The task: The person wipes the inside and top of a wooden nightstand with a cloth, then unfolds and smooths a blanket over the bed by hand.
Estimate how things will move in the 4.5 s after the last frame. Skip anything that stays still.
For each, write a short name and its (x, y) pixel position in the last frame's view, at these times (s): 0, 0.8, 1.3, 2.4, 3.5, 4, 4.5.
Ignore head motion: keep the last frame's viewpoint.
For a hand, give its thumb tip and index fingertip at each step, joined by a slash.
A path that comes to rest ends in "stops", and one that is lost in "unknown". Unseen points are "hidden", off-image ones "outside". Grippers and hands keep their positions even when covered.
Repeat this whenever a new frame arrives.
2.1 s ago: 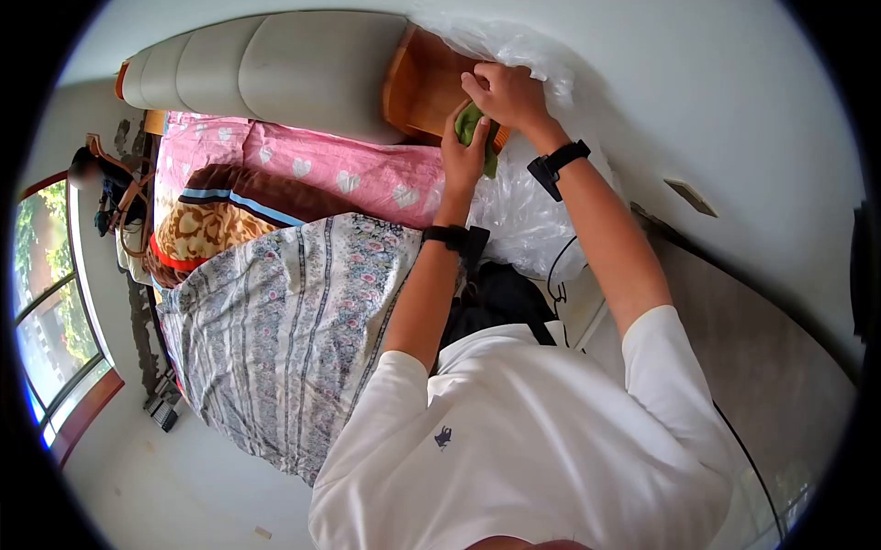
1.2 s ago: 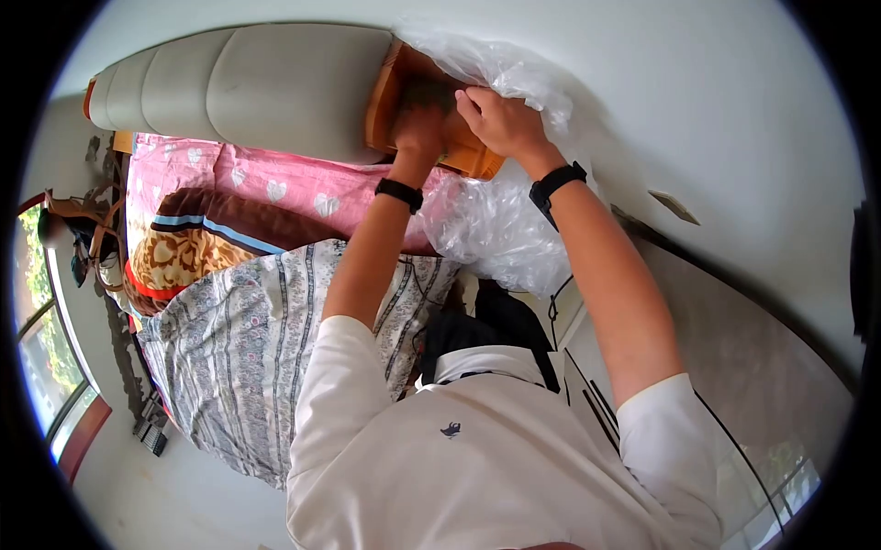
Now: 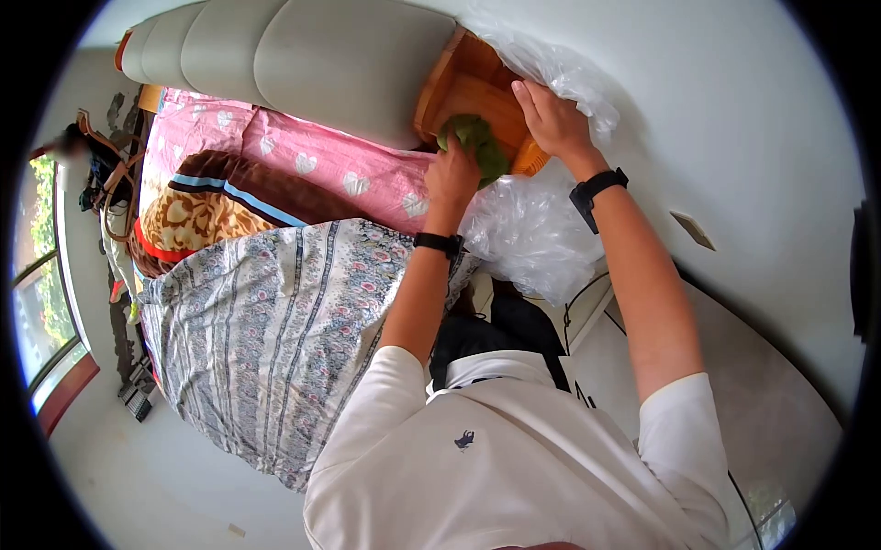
green cleaning cloth: (472, 143) (468, 143) (483, 125) (499, 168) (476, 83) (443, 106) (444, 96)
left hand: (473, 144)/(450, 127) (465, 135)/(438, 118) (479, 133)/(468, 106) (503, 176)/(498, 140) (502, 107)/(486, 64) (452, 134)/(428, 92) (464, 127)/(437, 79)

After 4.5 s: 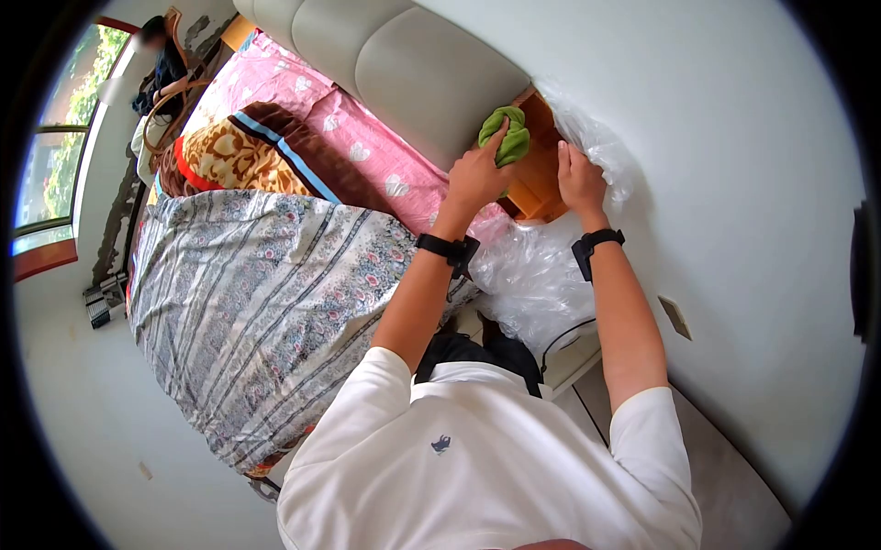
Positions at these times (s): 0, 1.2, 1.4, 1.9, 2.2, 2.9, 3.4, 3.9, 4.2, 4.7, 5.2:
green cleaning cloth: (505, 135) (458, 240) (451, 276) (470, 292) (507, 288) (551, 218) (563, 213) (549, 214) (571, 187) (556, 199) (543, 203)
left hand: (512, 163)/(504, 120) (461, 227)/(458, 220) (448, 256)/(445, 249) (463, 278)/(477, 267) (506, 276)/(515, 263) (529, 239)/(534, 212) (548, 241)/(541, 206) (537, 239)/(532, 213) (564, 237)/(567, 201) (540, 238)/(536, 208) (552, 225)/(532, 208)
right hand: (561, 142)/(564, 150) (554, 161)/(561, 158) (574, 180)/(579, 160) (569, 204)/(581, 179) (509, 294)/(522, 262) (564, 214)/(564, 194) (587, 192)/(583, 170) (558, 216)/(571, 197) (584, 171)/(589, 153) (578, 181)/(579, 160) (558, 192)/(553, 177)

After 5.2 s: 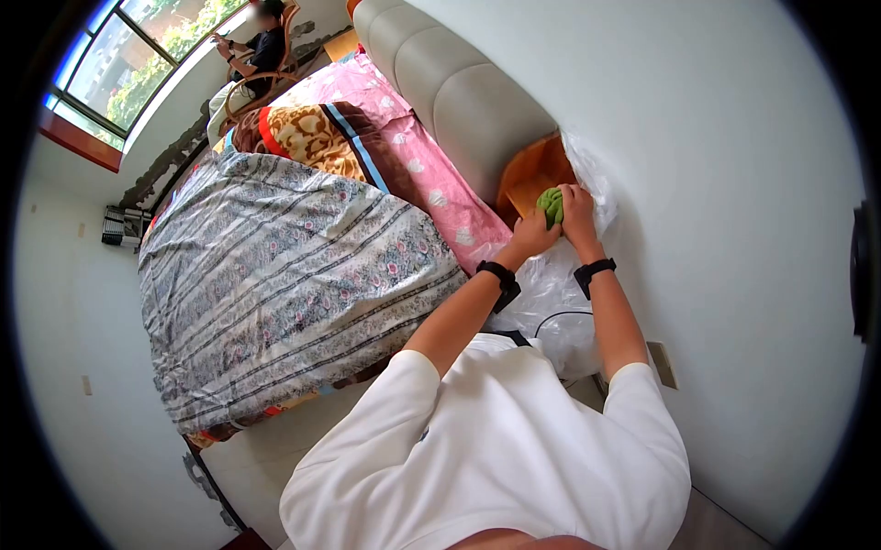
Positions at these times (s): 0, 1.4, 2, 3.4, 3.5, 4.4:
green cleaning cloth: (551, 206) (557, 217) (567, 212) (559, 217) (559, 217) (488, 266)
left hand: (556, 225)/(542, 214) (548, 221)/(543, 218) (559, 214)/(560, 210) (548, 221)/(547, 214) (542, 230)/(542, 222) (475, 238)/(491, 247)
right hand: (563, 197)/(561, 184) (573, 217)/(569, 197) (578, 214)/(577, 193) (568, 208)/(562, 192) (564, 209)/(560, 193) (493, 272)/(489, 239)

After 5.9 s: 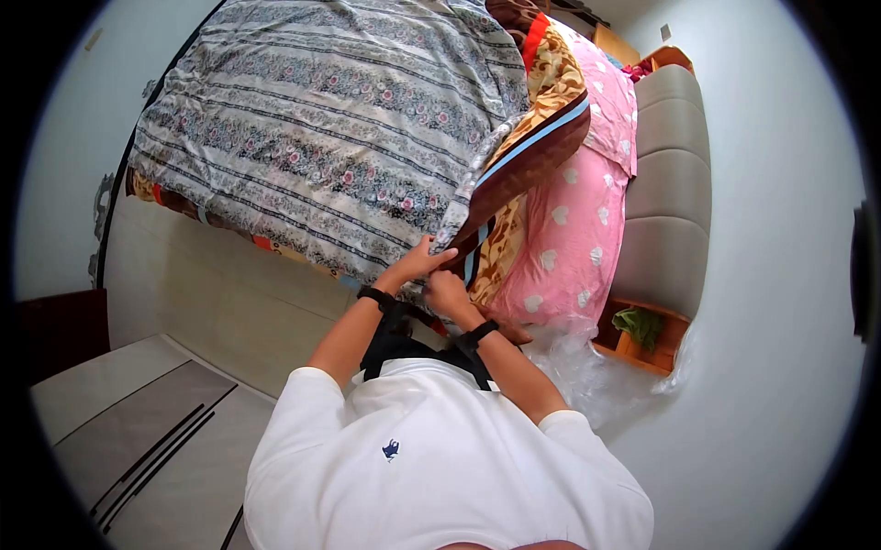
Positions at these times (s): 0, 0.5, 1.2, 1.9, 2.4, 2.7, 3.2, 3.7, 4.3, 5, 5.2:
gray floral striped sheet: (337, 124) (326, 145) (336, 142) (346, 158) (378, 163) (411, 172) (403, 156) (388, 162) (367, 150) (375, 166) (377, 160)
brown and gold patterned blanket: (530, 144) (506, 155) (545, 190) (562, 75) stops
left hand: (450, 245)/(439, 241) (413, 253)/(401, 245) (432, 253)/(421, 249) (474, 284)/(474, 287) (518, 323)/(535, 312) (544, 333)/(550, 318) (458, 262)/(450, 266) (353, 255)/(337, 262) (292, 233)/(286, 244) (289, 243)/(283, 250) (292, 243)/(289, 248)
right hand: (427, 288)/(432, 276) (407, 295)/(411, 275) (542, 334)/(550, 338) (467, 195)/(473, 211) (570, 187)/(575, 192) (617, 233)/(621, 236) (522, 288)/(518, 285) (501, 314)/(510, 305) (324, 251)/(323, 228) (341, 283)/(347, 268) (332, 263)/(340, 256)

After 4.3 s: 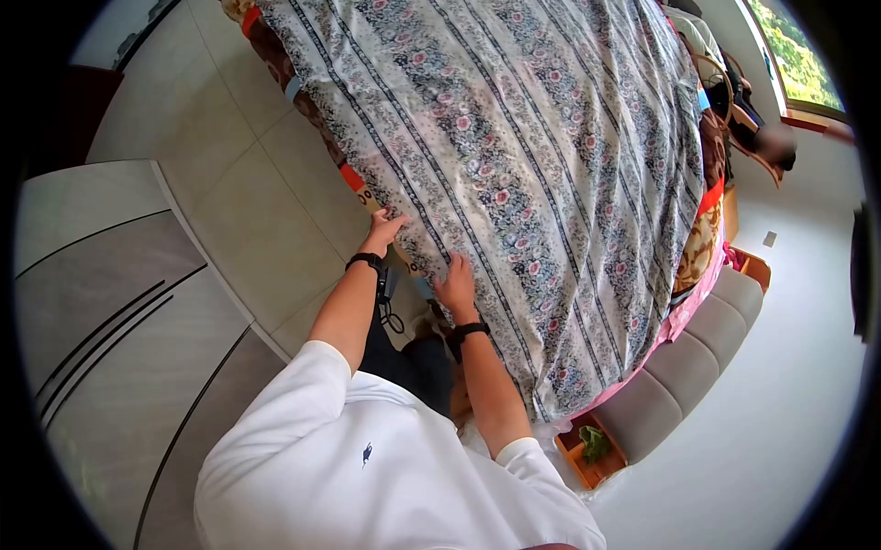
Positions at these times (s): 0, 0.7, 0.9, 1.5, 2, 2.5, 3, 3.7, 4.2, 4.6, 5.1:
gray floral striped sheet: (530, 172) (514, 179) (524, 179) (525, 176) (558, 143) (552, 81) outside outside outside outside outside
brown and gold patterned blanket: (699, 234) (699, 234) (699, 234) (699, 234) (398, 198) (400, 168) (345, 74) outside outside outside outside
left hand: (410, 209)/(386, 205) (386, 200)/(370, 198) (392, 208)/(385, 210) (388, 200)/(381, 200) (432, 182)/(429, 187) (349, 106)/(369, 112) (325, 24)/(327, 29) (340, 1)/outside outside outside outside
right hand: (439, 264)/(454, 239) (421, 288)/(434, 275) (427, 265)/(440, 265) (438, 254)/(443, 246) (435, 258)/(470, 214) (481, 227)/(477, 212) (465, 224)/(460, 207) outside outside outside outside

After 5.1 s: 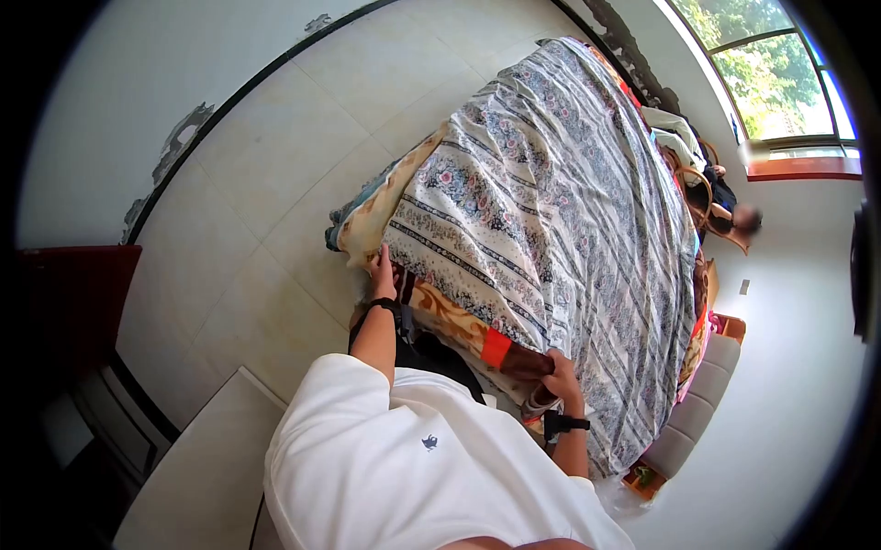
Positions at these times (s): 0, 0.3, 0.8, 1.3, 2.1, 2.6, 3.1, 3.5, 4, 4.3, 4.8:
gray floral striped sheet: (571, 241) (557, 228) (536, 231) (531, 222) (554, 256) (561, 271) (544, 264) (554, 252) (607, 248) (553, 264) (552, 267)
brown and gold patterned blanket: (475, 334) (467, 340) (485, 361) (481, 372) (415, 340) (415, 344) (393, 331) (396, 327) (457, 278) (474, 362) (507, 384)
left hand: (387, 243)/(387, 252) (392, 231)/(384, 229) (339, 291)/(337, 295) (389, 274)/(377, 272) (369, 259)/(375, 230) (426, 274)/(423, 246) (375, 239)/(375, 228) (351, 252)/(342, 252) (462, 142)/(457, 133) (367, 209)/(351, 199) (367, 195)/(367, 164)
right hand: (545, 370)/(548, 359) (526, 366)/(530, 355) (513, 356)/(518, 349) (504, 372)/(509, 377) (458, 356)/(442, 373) (461, 335)/(435, 339) (458, 337)/(449, 336) (471, 345)/(471, 359) (571, 343)/(547, 356) (442, 337)/(433, 343) (449, 329)/(443, 332)

